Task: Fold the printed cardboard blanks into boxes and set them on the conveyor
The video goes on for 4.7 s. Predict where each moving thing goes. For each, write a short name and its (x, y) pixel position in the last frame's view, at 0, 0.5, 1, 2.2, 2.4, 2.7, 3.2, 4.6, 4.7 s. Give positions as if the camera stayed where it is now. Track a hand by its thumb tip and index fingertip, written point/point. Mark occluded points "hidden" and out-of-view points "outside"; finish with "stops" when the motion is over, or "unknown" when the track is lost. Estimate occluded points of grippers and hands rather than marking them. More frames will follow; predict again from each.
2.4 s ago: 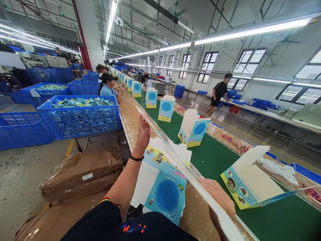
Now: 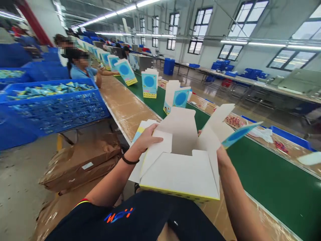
blue and yellow printed cardboard box: (181, 161) (180, 166) (181, 171) (252, 149) (267, 150) (259, 149) (241, 145) stops
blue and yellow printed cardboard box: (141, 144) (141, 144) (141, 144) (141, 144) (141, 144) (141, 144) (157, 152) (160, 149) (174, 149)
left hand: (164, 140)/(163, 129) (162, 139)/(161, 139) (166, 156)/(172, 142) (150, 133)/(148, 132) unknown
right hand: (210, 135)/(209, 127) (190, 147)/(189, 146) (179, 162)/(178, 139) (247, 162)/(247, 159) (248, 160)/(244, 159) (238, 154)/(236, 153) (172, 146)/(176, 147) (199, 160)/(208, 137) unknown

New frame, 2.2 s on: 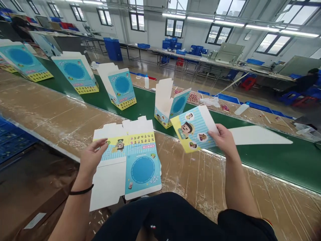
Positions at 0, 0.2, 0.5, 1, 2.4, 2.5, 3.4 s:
blue and yellow printed cardboard box: (201, 129) (215, 118) (210, 119) (196, 123) stops
blue and yellow printed cardboard box: (125, 161) (125, 161) (125, 161) (129, 162) (121, 164) (93, 188) (145, 163)
right hand: (206, 130)/(206, 128) (208, 127)/(205, 127) (200, 125)/(199, 125) (145, 142)/(150, 140) (168, 149)/(172, 122) unknown

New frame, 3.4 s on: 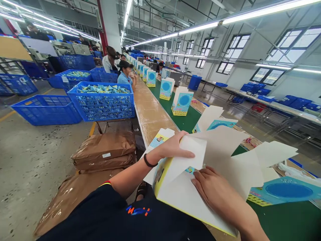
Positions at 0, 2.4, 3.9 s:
blue and yellow printed cardboard box: (201, 177) (192, 169) hidden
left hand: (194, 156)/(191, 139) (179, 136)/(179, 127) (167, 187)/(166, 185)
right hand: (191, 177)/(193, 184) (221, 180)/(215, 177) unknown

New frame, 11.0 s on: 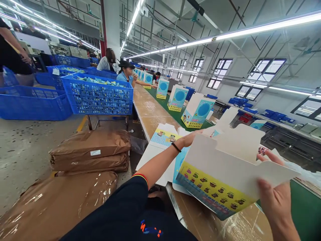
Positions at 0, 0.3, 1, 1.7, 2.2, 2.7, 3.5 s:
blue and yellow printed cardboard box: hidden (205, 171) (206, 173) (203, 179) (202, 182) (200, 178) (294, 186)

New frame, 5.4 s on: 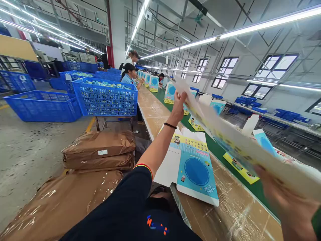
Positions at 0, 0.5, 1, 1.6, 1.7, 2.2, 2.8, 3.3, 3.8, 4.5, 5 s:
blue and yellow printed cardboard box: (236, 144) (235, 161) (231, 169) (217, 178) (214, 173) (212, 174) (206, 179) (204, 178) (199, 173) (314, 191) (298, 187)
left hand: (186, 89)/(180, 87) (190, 113)/(190, 102) (213, 133)/(216, 132) (203, 137)/(212, 140) (210, 138)/(211, 142) (206, 154)/(203, 142) (206, 156)/(204, 154) (214, 163)/(213, 149) (204, 144)/(203, 137) (160, 139)/(153, 140) (159, 139)/(153, 139)

